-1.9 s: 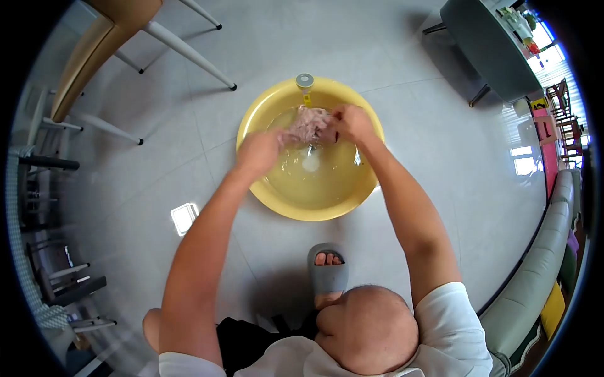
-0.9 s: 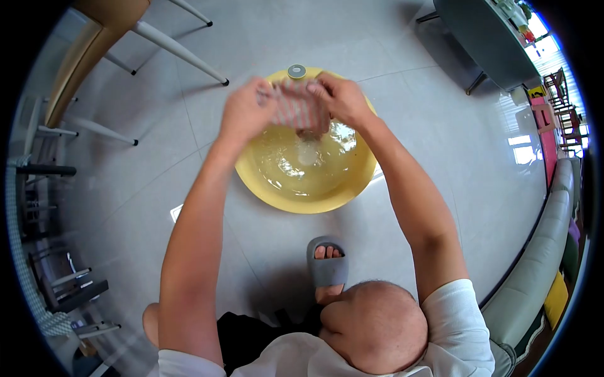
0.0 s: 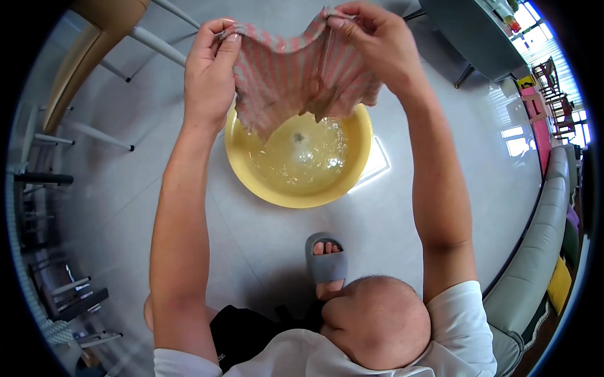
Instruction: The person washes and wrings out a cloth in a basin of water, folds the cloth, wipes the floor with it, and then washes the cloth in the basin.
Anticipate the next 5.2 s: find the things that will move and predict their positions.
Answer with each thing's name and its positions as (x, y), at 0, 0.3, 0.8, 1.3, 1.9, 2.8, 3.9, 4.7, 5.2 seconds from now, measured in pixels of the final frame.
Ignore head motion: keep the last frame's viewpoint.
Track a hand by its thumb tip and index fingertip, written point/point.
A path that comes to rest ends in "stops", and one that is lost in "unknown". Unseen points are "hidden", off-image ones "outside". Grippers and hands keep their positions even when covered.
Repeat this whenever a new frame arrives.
pink and gray striped cloth: (300, 74) (298, 128) (295, 115) (286, 100) (297, 134) (295, 85) (313, 54) (298, 131) (300, 69)
left hand: (235, 35)/(239, 26) (272, 119)/(273, 116) (270, 104)/(277, 102) (287, 104)/(300, 102) (293, 135)/(287, 111) (248, 50)/(252, 42) (232, 12)/(251, 5) (276, 118)/(280, 117) (287, 90)/(286, 55)
right hand: (331, 21)/(335, 15) (311, 104)/(312, 102) (304, 68)/(297, 75) (286, 101)/(287, 102) (305, 125)/(297, 122) (341, 72)/(332, 62) (368, 5)/(353, 6) (315, 121)/(313, 121) (301, 44)/(297, 45)

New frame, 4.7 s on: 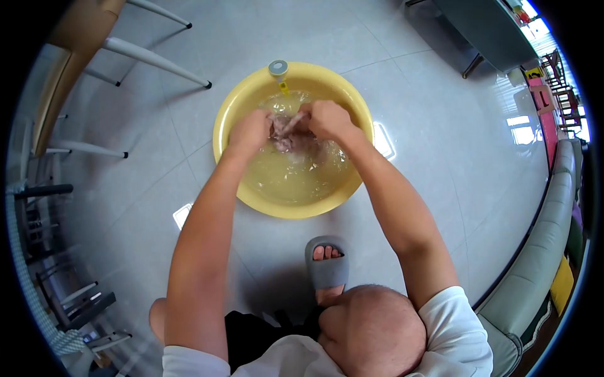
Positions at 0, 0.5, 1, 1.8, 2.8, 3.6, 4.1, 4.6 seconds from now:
pink and gray striped cloth: (292, 133) (276, 78) (299, 106) (287, 112) (294, 130) (245, 128) (108, 211) (80, 266)
left hand: (267, 121)/(271, 119) (269, 98)/(265, 56) (285, 96)/(300, 79) (303, 131)/(296, 120) (295, 153)/(289, 147) (254, 150)/(246, 125) (89, 217)/(98, 213) (67, 265)/(69, 258)
right hand: (309, 122)/(308, 121) (274, 44)/(271, 45) (335, 126)/(336, 115) (318, 127)/(302, 104) (302, 130)/(281, 111) (250, 114)/(251, 111) (118, 210)/(110, 194) (86, 271)/(90, 262)

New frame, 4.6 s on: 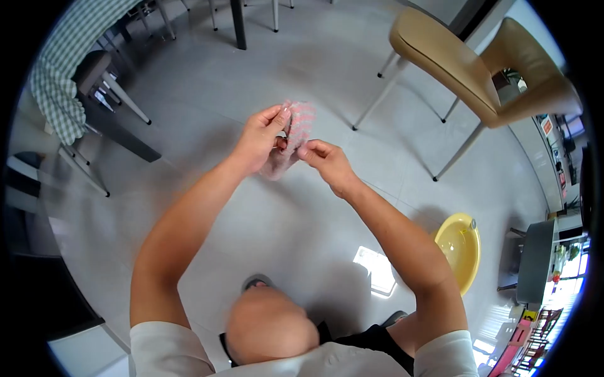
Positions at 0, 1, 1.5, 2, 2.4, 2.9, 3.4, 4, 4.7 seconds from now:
pink and gray striped cloth: (292, 137) (264, 59) (274, 139) (264, 136) (266, 150) (264, 154) (268, 160) (244, 154) (224, 167)
left hand: (284, 108)/(295, 113) (227, 67)/(230, 62) (254, 173)/(255, 176) (245, 174)/(241, 157) (257, 196)/(260, 180) (250, 133)/(262, 126) (191, 160)/(192, 159) (172, 183)/(169, 173) (216, 203)/(212, 187)
right hand: (297, 154)/(296, 152) (306, 24)/(307, 31) (302, 163)/(303, 162) (294, 122)/(299, 115) (304, 141)/(315, 133) (302, 145)/(304, 138) (304, 143)/(308, 135) (231, 156)/(244, 137) (250, 130)/(255, 131)

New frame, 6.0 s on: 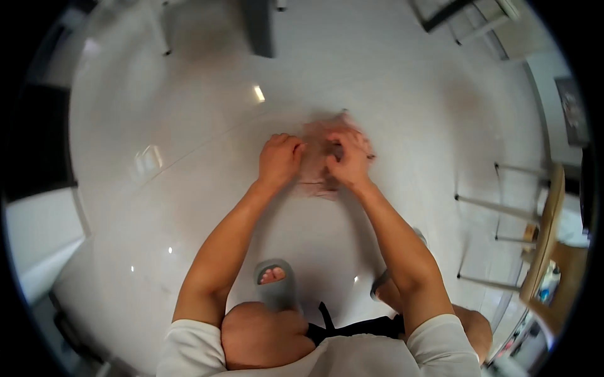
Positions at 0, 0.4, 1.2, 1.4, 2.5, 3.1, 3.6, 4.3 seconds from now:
pink and gray striped cloth: (330, 154) (297, 171) (329, 155) (344, 149) (446, 138) (464, 107) (444, 68) (452, 59)
left hand: (302, 146)/(300, 146) (164, 208)/(164, 209) (219, 178)/(219, 168) (277, 149)/(279, 135) (327, 117)/(320, 94) (374, 93)/(356, 67) (361, 104)/(351, 68) (384, 83)/(365, 46)
right hand: (332, 154)/(331, 140) (208, 184)/(196, 177) (327, 137)/(342, 126) (329, 149)/(345, 130) (429, 120)/(445, 123) (444, 96)/(459, 96) (406, 78)/(407, 65) (430, 59)/(441, 58)

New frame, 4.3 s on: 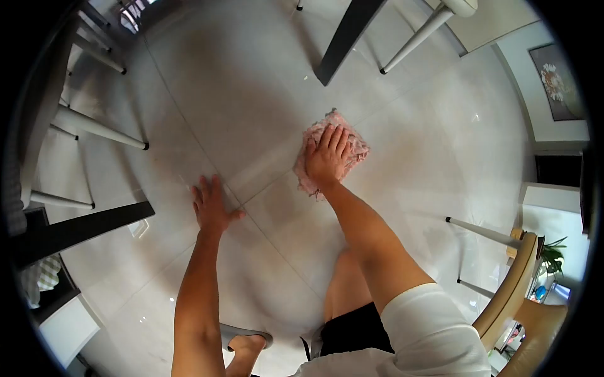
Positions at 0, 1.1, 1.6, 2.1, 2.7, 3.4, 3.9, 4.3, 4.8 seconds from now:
pink and gray striped cloth: (331, 152) (236, 180) (208, 169) (189, 191) (154, 223) (200, 220) (175, 278) (209, 256) (130, 301)
left hand: (242, 218)/(214, 176) (228, 220)/(195, 194) (209, 247)/(172, 230) unknown
right hand: (315, 142)/(335, 127) (235, 191)/(226, 172) (211, 161)/(209, 143) (198, 174)/(192, 158) (177, 211)/(165, 208) (217, 204)/(204, 194) (183, 263)/(175, 247) (222, 231)/(214, 210) (141, 291)/(132, 275)

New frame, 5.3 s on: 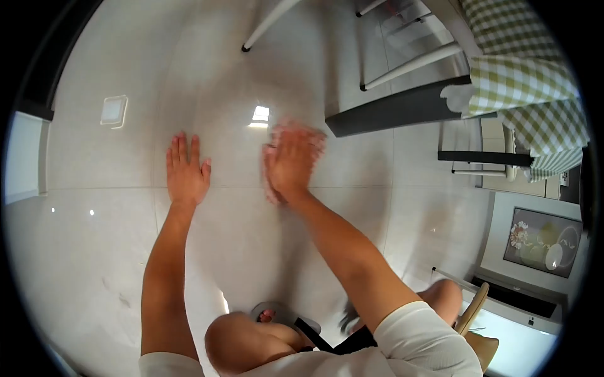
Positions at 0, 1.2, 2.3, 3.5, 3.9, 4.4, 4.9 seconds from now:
pink and gray striped cloth: (293, 156) (286, 115) (180, 184) (240, 149) (182, 184) (204, 222) (223, 234)
left hand: (205, 159)/(193, 137) (205, 157)/(196, 135) (161, 255)/(150, 235) (150, 259)/(135, 244) (143, 261)/(134, 243) (145, 282)/(134, 267) (151, 294)/(137, 280)
right hand: (270, 150)/(291, 130) (272, 108)/(284, 87) (170, 192)/(156, 180) (218, 142)/(225, 119) (170, 195)/(158, 181) (187, 232)/(181, 208) (212, 246)/(206, 220)

